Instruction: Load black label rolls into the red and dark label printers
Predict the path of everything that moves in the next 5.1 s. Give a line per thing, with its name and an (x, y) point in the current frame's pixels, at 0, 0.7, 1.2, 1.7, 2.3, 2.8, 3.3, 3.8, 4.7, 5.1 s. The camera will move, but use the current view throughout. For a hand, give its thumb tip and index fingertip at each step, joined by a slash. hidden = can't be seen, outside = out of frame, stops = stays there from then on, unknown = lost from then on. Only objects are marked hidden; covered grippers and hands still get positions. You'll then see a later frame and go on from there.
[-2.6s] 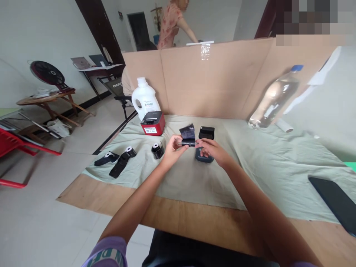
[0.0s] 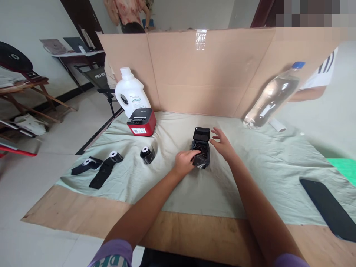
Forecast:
black label roll: (201, 151) (200, 154) (200, 159) (200, 160) hidden hidden hidden hidden hidden hidden
left hand: (195, 157)/(201, 152) (196, 160)/(200, 156) (196, 163)/(200, 159) (189, 157)/(196, 149) (188, 154)/(194, 147) (194, 159)/(199, 158) (191, 160)/(197, 156) (187, 155)/(194, 148) (188, 155)/(195, 149) (190, 162)/(196, 149)
right hand: (210, 140)/(212, 129) (207, 144)/(205, 142) (207, 147)/(205, 144) (206, 150)/(205, 146) (206, 149)/(203, 141) (205, 150)/(201, 141) (205, 150)/(202, 141) (205, 148)/(202, 141) (206, 149)/(204, 140) (205, 148)/(205, 139)

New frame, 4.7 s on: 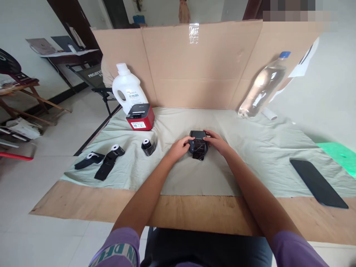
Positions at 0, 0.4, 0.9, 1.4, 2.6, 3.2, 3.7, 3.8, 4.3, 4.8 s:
dark label printer: (198, 143) (198, 143) (206, 136) (255, 129) (253, 127) stops
red label printer: (141, 117) (141, 117) (141, 117) (141, 117) (142, 117) (175, 112) (191, 133) stops
left hand: (187, 144)/(194, 138) (189, 150)/(195, 138) (203, 148)/(201, 124) (253, 138)/(249, 119) unknown
right hand: (203, 137)/(202, 130) (203, 136)/(202, 129) (216, 126)/(211, 124) (272, 116)/(259, 122) (143, 125)/(152, 113) (175, 126)/(190, 103) unknown

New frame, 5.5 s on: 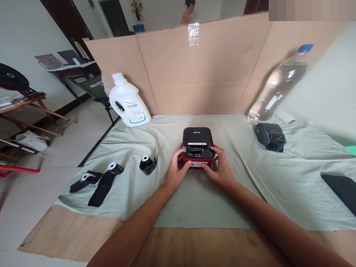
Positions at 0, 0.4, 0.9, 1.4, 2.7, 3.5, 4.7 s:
black label roll with long tail: (114, 168) (114, 168) (114, 168) (114, 168) (114, 168) (114, 168) (169, 151)
small black label roll: hidden hidden hidden (196, 141) (190, 134) (129, 143) (131, 143)
right hand: (204, 164)/(210, 147) (203, 163)/(209, 147) (203, 162)/(209, 145) (213, 148)/(208, 137) (193, 134)/(191, 125) (133, 145)/(133, 140) (163, 151)/(159, 140)

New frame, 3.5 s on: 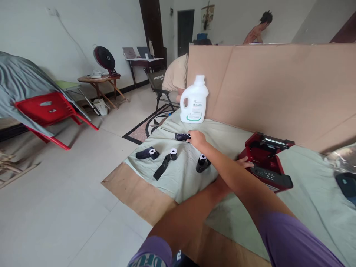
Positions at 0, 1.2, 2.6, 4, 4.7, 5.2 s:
red label printer: (267, 165) (273, 164) (276, 171) (272, 172) (267, 170) (266, 169)
black label roll with long tail: (173, 154) (235, 161) (263, 164) hidden hidden hidden
left hand: (253, 179)/(257, 167) (250, 175)/(248, 165) (256, 182)/(263, 179) (262, 184)/(263, 186) (256, 180)/(250, 162) (257, 180)/(251, 163)
right hand: (188, 140)/(189, 136) (252, 162)/(244, 150) (268, 164)/(259, 161) unknown

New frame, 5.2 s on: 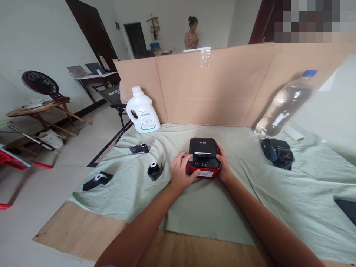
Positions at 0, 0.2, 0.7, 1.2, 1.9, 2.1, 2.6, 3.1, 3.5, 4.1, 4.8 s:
dark label printer: (277, 152) (277, 152) (277, 152) (277, 152) (277, 152) (277, 152) (277, 152) (277, 152) (277, 152) (276, 152) (243, 151)
red label printer: (204, 157) (204, 157) (203, 158) (201, 158) (203, 158) (203, 157) (201, 155) (147, 136) stops
small black label roll: (141, 148) (141, 148) (144, 150) (130, 160) (130, 168) stops
left hand: (199, 170)/(192, 156) (190, 166)/(187, 156) (143, 152)/(145, 145) (137, 158)/(134, 154) (196, 152)/(195, 144) (197, 156)/(194, 143) (197, 158)/(191, 142) (141, 136)/(145, 128) (138, 138)/(142, 130) (211, 210)/(216, 193) (220, 239)/(228, 212)
right hand: (216, 155)/(215, 142) (215, 154)/(215, 143) (215, 154)/(214, 143) (215, 154)/(214, 143) (215, 154)/(214, 143) (216, 154)/(214, 143) (202, 173)/(212, 148) (147, 145)/(154, 127) (155, 147)/(158, 135) (276, 151)/(295, 146) (236, 157)/(254, 152)

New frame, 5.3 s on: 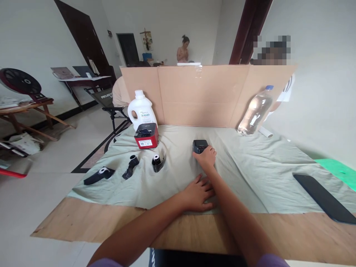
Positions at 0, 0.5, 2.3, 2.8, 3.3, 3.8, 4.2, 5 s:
black label roll: hidden hidden hidden (201, 147) (201, 147) (202, 145) (197, 138) (119, 173)
left hand: (216, 208)/(220, 193) (217, 209)/(222, 189) (193, 147)/(194, 148) (196, 138)/(195, 140) (199, 144)/(199, 142) (200, 147)/(202, 144) (195, 142)/(194, 137) (129, 171)/(122, 171)
right hand: (195, 153)/(207, 147) (207, 145)/(207, 145) stops

